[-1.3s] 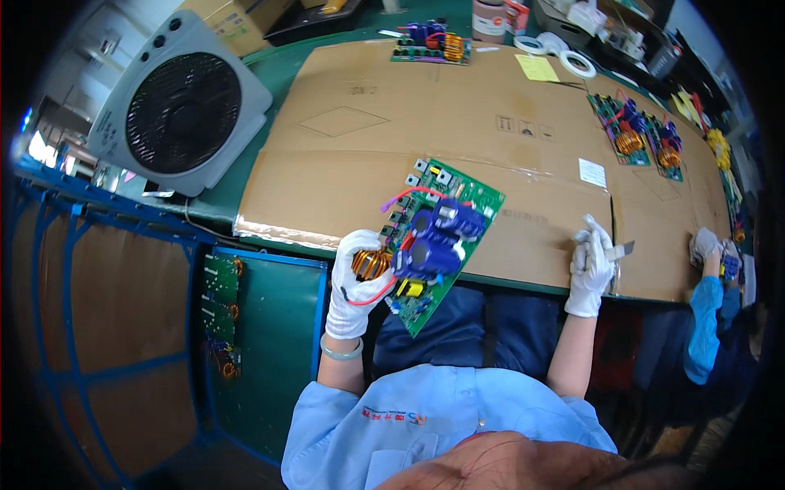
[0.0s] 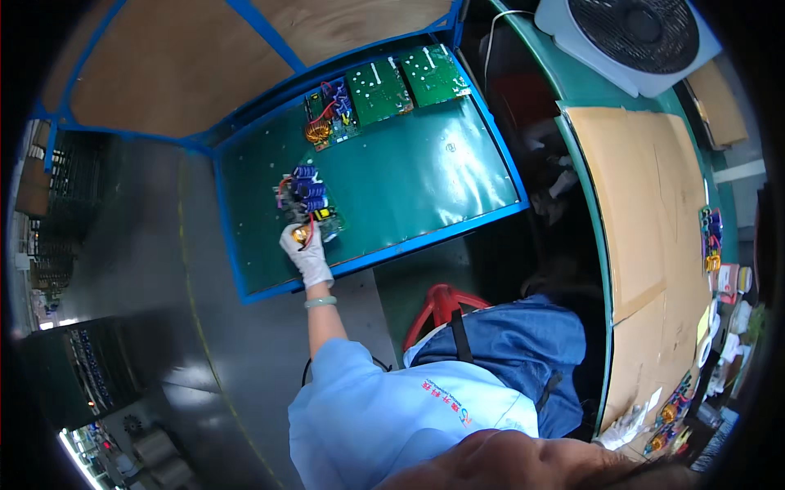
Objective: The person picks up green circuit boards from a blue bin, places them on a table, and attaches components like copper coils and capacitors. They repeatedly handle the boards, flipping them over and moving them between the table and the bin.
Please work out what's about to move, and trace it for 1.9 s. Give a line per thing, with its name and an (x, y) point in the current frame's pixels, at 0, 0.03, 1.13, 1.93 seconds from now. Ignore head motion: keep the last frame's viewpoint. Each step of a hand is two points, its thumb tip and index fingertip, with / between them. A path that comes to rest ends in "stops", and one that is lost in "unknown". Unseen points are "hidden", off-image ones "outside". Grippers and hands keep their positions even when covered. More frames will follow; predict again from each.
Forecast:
green circuit board with copper coil and blue capacitors: (307, 205) (304, 206) (287, 140) (295, 136)
left hand: (314, 225)/(299, 225) (311, 223)/(297, 223) (288, 162)/(271, 149) (295, 168)/(270, 173)
right hand: (639, 415)/(652, 409) (641, 416)/(652, 410) (646, 410)/(647, 400) (650, 390)/(659, 386)

